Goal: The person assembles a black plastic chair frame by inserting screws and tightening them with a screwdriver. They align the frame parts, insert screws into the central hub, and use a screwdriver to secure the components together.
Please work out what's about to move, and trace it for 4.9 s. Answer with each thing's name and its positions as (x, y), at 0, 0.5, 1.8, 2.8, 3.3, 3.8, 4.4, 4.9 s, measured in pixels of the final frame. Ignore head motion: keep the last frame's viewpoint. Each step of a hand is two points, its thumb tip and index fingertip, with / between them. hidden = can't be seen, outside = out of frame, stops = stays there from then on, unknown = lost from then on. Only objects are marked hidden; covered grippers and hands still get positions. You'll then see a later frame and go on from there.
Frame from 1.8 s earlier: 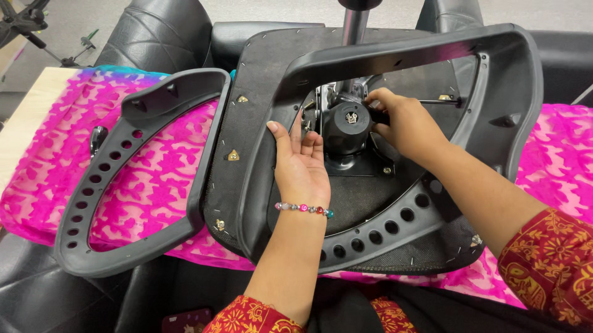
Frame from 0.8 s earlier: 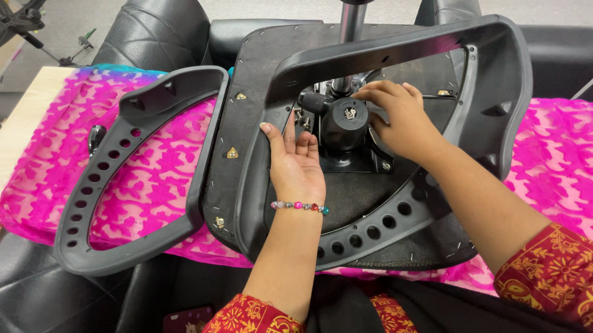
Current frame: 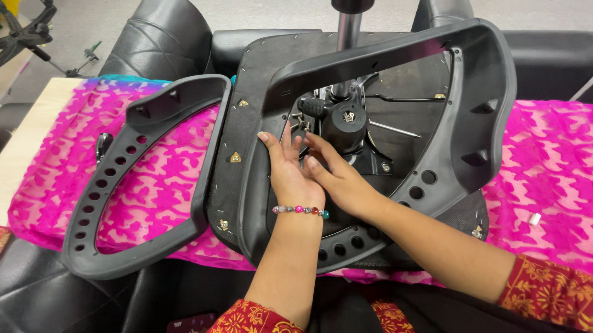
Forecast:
black plastic armrest frame: (378, 144) (379, 147) (373, 153) (379, 158) stops
left hand: (259, 139)/(289, 125) (263, 141)/(294, 134) (294, 124)/(285, 127) (294, 141)/(293, 144) (294, 143)/(294, 146) stops
right hand: (310, 160)/(307, 136) (288, 116)/(284, 128) (287, 122)/(294, 132) (367, 116)/(366, 111) (344, 131)/(343, 116) (345, 125)/(348, 117) (346, 120)/(351, 113) (342, 115)/(348, 114)

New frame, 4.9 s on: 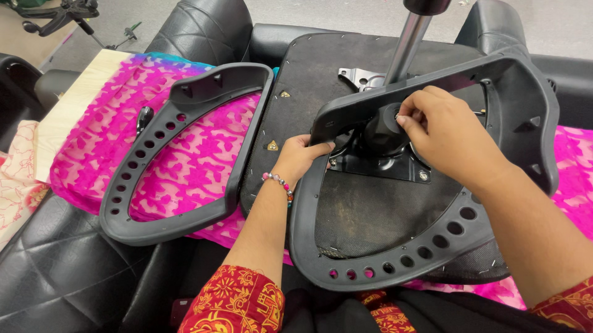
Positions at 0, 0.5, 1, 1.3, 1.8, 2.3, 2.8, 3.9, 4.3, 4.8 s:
small screw: hidden hidden (403, 113) (406, 104) (324, 168) (318, 142) (331, 142) hidden hidden hidden
right hand: (398, 119)/(404, 118) (397, 117)/(406, 118) (413, 100)/(418, 103) (409, 102)/(415, 101) (328, 170)/(329, 160) (323, 146)/(323, 141) (332, 143)/(334, 139) (330, 146)/(332, 143) (329, 143)/(333, 144) (327, 139)/(334, 143)

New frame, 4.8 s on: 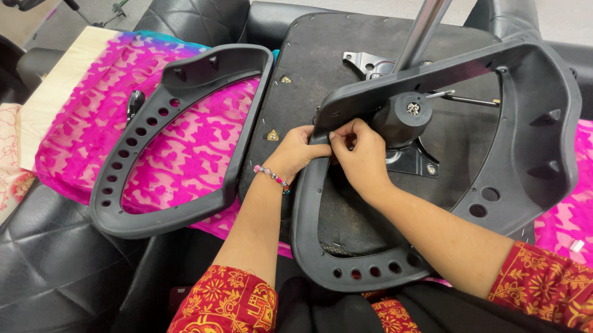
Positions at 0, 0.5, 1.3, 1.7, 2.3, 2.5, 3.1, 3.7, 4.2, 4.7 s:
black-handled screwdriver: (393, 107) (393, 107) (393, 107) (393, 107) (393, 107) (393, 107) (393, 107) (393, 107) (393, 107) (383, 99)
left hand: (333, 150)/(335, 139) (330, 130)/(331, 137) (332, 127)/(332, 134) (332, 130)/(331, 136) (335, 131)/(332, 136) (334, 131)/(331, 136) (334, 130)/(331, 135) (333, 129)/(331, 135) (333, 129)/(329, 135) (333, 121)/(330, 127)
right hand: (331, 134)/(338, 138) (332, 133)/(336, 135) (338, 158)/(335, 137) (449, 139)/(444, 141) (413, 150)/(421, 100) (409, 149)/(415, 96) (416, 145)/(424, 138) (461, 105)/(457, 100) (453, 88)/(451, 76) (422, 98)/(414, 90)

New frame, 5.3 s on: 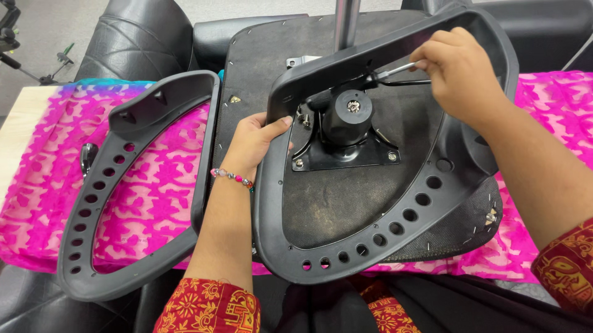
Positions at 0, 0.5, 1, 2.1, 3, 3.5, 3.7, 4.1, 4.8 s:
black-handled screwdriver: (357, 85) (416, 75) (424, 18) (323, 58) (311, 70) (304, 77) (299, 80) (277, 90) (290, 80)
left hand: (290, 119)/(290, 122) (293, 128)/(291, 133) (293, 132)/(294, 136) (292, 141)/(295, 138) (292, 140)/(296, 137) (293, 140)/(297, 137) (292, 141)/(296, 137) (295, 142)/(297, 135) (297, 144)/(298, 140)
right hand: (420, 63)/(418, 66) (495, 62)/(489, 78) (434, 78)/(416, 59) (297, 117)/(295, 113) (294, 117)/(290, 114) (291, 121)/(289, 116) (289, 121)/(288, 116) (278, 123)/(292, 118) (269, 108)/(292, 85)

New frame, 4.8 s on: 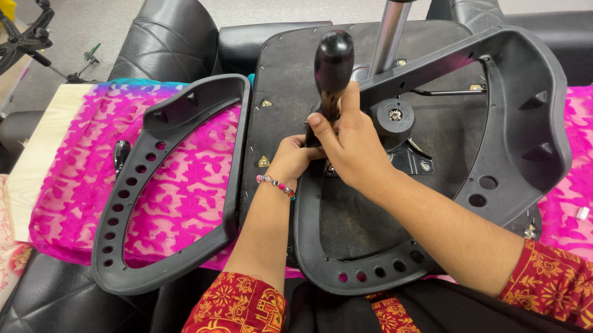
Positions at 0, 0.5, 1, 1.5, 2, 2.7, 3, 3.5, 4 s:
black-handled screwdriver: (332, 89) (328, 90) (315, 89) (318, 82) (299, 103) (325, 99) (322, 81) (292, 90) (288, 94)
right hand: (312, 116)/(335, 94) (320, 123)/(320, 99) (311, 109)/(309, 95) (328, 96)/(311, 83) (324, 104)/(304, 105) (340, 82)/(311, 89) (310, 97)/(321, 78) (295, 114)/(302, 83) (310, 110)/(290, 96)

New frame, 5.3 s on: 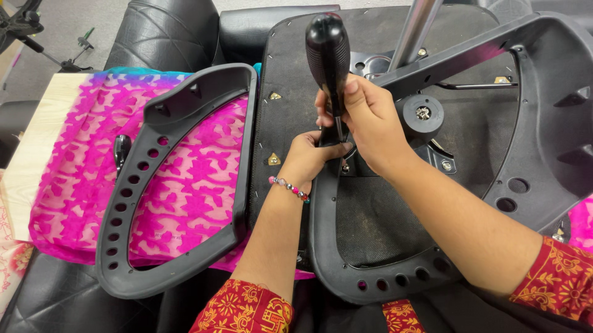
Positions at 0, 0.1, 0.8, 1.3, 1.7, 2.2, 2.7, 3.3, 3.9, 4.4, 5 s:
black-handled screwdriver: (333, 79) (335, 84) (322, 74) (312, 92) (347, 79) (344, 70) (359, 67) (349, 79) (384, 78) (386, 82) (427, 72)
left hand: (349, 149)/(343, 145) (348, 149)/(344, 143) (348, 149)/(344, 145) (346, 150)/(343, 137) (347, 149)/(343, 143) (348, 149)/(343, 145) (345, 159)/(343, 144) (344, 154)/(341, 143) (340, 141)/(344, 141) stops
right hand: (352, 80)/(324, 99) (358, 75)/(325, 104) (324, 102)/(318, 75) (335, 100)/(311, 113) (353, 98)/(331, 112) (353, 89)/(324, 95) (367, 84)/(341, 91) (369, 86)/(333, 105) (357, 116)/(356, 87) (350, 110)/(361, 102) (394, 98)/(404, 67)

